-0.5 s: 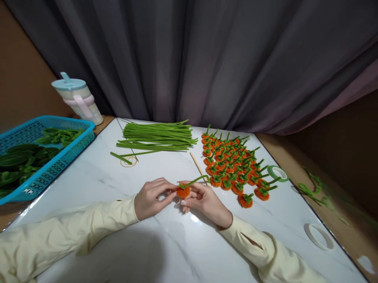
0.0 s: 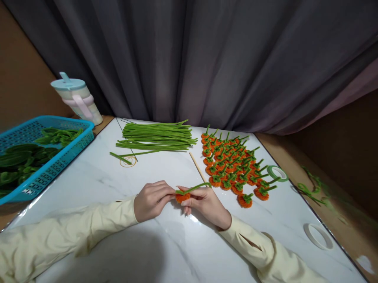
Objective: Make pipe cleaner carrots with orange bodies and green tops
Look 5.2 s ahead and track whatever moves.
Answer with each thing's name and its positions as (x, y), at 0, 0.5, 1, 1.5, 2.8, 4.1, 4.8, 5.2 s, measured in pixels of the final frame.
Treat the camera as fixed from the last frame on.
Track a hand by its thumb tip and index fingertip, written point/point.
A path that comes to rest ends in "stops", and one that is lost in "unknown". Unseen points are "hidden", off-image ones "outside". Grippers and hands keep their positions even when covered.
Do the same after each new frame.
orange pipe cleaner carrot with long green stem: (183, 195) (184, 194) (177, 202) (179, 199) (179, 187) (179, 190) (172, 204) (169, 201)
left hand: (173, 195)/(179, 196) (175, 198)/(181, 196) (174, 193)/(179, 196) (174, 192)/(177, 191) (175, 187)/(180, 185) (179, 190)/(181, 191) (177, 197)/(183, 203) (170, 198)/(181, 201)
right hand: (180, 203)/(178, 202) (179, 204)/(174, 189) (179, 199)/(172, 193) (185, 191)/(179, 190) (189, 189)/(181, 183) (189, 191)/(180, 187) (200, 163)/(191, 171) (191, 160)/(190, 156)

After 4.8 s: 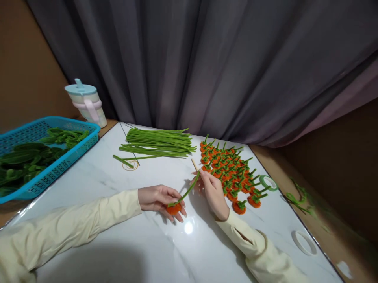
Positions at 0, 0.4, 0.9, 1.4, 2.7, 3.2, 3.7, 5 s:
orange pipe cleaner carrot with long green stem: (174, 207) (170, 204) (173, 198) (182, 205) (181, 203) (181, 204) (182, 204) (184, 200)
thin wooden stick: (197, 171) (199, 171) (201, 171) (203, 213) (223, 198) hidden hidden (210, 240)
left hand: (178, 201)/(183, 206) (172, 201)/(182, 204) (173, 209)/(181, 200) (187, 217)/(190, 206) (186, 197)/(192, 205) (187, 199)/(188, 208) (187, 201)/(193, 203) (186, 201)/(185, 198)
right hand: (200, 169)/(190, 176) (190, 166)/(190, 163) (207, 174)/(201, 178) (207, 208)/(199, 197) (198, 205)/(193, 204) (202, 212)/(189, 199) (201, 217)/(189, 203) (189, 206)/(185, 216)

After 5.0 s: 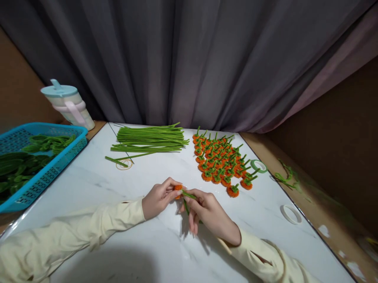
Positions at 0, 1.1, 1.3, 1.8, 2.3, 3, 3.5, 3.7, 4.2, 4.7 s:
orange pipe cleaner carrot with long green stem: (180, 191) (183, 192) (182, 191) (178, 195) (174, 184) (179, 195) (180, 196) (181, 197) (181, 196) (181, 200)
thin wooden stick: (205, 222) (213, 221) (213, 219) (212, 226) (189, 184) (186, 186) (189, 183) (189, 185) (193, 193) (189, 187)
left hand: (182, 192)/(181, 189) (181, 205)/(188, 183) (178, 198)/(188, 185) (178, 190)/(184, 195) (177, 176)/(181, 180) (180, 188)/(186, 192) (184, 190)/(189, 190) (182, 191)/(186, 194) (180, 193)/(184, 192) (182, 195)/(183, 198)
right hand: (185, 196)/(183, 205) (187, 196)/(180, 198) (187, 196)/(179, 196) (185, 198)/(177, 202) (191, 188)/(185, 181) (184, 194)/(183, 201) (189, 195)/(187, 201) (189, 192)/(186, 196) (184, 197)/(188, 202) (189, 200)/(188, 206)

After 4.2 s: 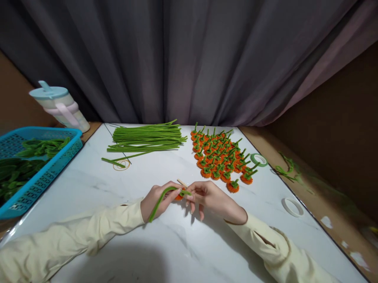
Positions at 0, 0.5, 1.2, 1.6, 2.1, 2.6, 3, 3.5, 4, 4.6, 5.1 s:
orange pipe cleaner carrot with long green stem: (180, 194) (180, 198) (179, 189) (179, 192) (182, 195) (183, 194) (181, 193) (180, 192) (175, 204) (177, 186) (175, 180)
thin wooden stick: (190, 192) (186, 185) (182, 213) (179, 233) stops
left hand: (179, 191)/(183, 190) (181, 193)/(182, 196) (179, 185)/(178, 188) (177, 191)/(180, 191) (179, 193)/(183, 193) (179, 192)/(184, 192) (180, 188)/(182, 190) (184, 188)/(187, 186) (184, 196)/(182, 207) (181, 188)/(185, 185) (178, 176)/(180, 177)
right hand: (182, 196)/(187, 200) (188, 198)/(187, 204) (193, 184)/(189, 188) (186, 192)/(184, 191) (195, 193)/(184, 192) (193, 192)/(185, 193) (190, 191)/(187, 192) (187, 195)/(184, 193) (190, 198)/(182, 190) (196, 193)/(184, 186) (184, 216)/(178, 205)

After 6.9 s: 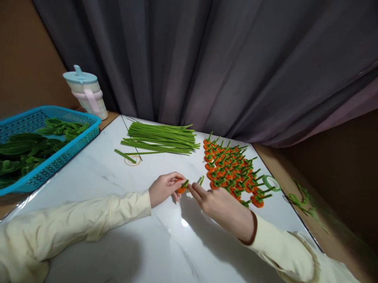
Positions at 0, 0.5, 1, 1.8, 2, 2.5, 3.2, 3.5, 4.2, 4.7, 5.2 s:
orange pipe cleaner carrot with long green stem: (182, 187) (180, 185) (185, 187) (185, 192) (184, 191) (180, 189) (187, 197) (189, 200) (188, 201) (187, 206) (191, 206)
left hand: (188, 181)/(185, 183) (186, 182)/(185, 182) (183, 186)/(189, 183) (187, 201)/(193, 182) (185, 194)/(194, 184) (182, 182)/(187, 185) (181, 197)/(196, 190) (182, 199)/(196, 192) (184, 201)/(196, 195) (183, 202)/(194, 201) (187, 207)/(196, 201)
right hand: (206, 196)/(191, 187) (209, 203)/(188, 191) (189, 194)/(182, 190) (191, 197)/(181, 193) (191, 196)/(181, 194) (194, 197)/(182, 192) (191, 203)/(187, 206) (192, 200)/(188, 211) (194, 204)/(193, 205) (196, 208)/(190, 217) (203, 211)/(195, 215)

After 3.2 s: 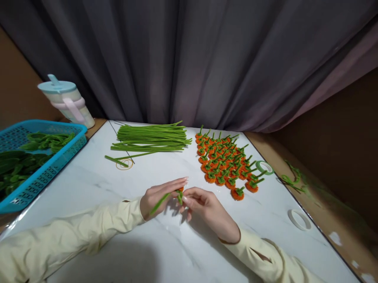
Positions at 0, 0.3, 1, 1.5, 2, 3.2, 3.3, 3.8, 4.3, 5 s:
orange pipe cleaner carrot with long green stem: (180, 193) (181, 195) (181, 196) (180, 201) (184, 201) (183, 194) (184, 194) (182, 197) (181, 195) (178, 199)
left hand: (174, 193)/(187, 184) (175, 195)/(188, 186) (177, 197)/(188, 189) (176, 198)/(187, 195) (180, 202)/(189, 195) (181, 193)/(186, 187) (181, 193)/(186, 188) (186, 188)/(185, 190) (180, 200)/(187, 193) (175, 195)/(184, 196)
right hand: (183, 198)/(180, 201) (183, 195)/(181, 206) (186, 198)/(186, 199) (189, 201)/(183, 211) (197, 203)/(189, 209) (200, 202)/(185, 202) (199, 204)/(185, 203) (195, 208)/(182, 205) (195, 206)/(184, 208) (182, 198)/(186, 201)

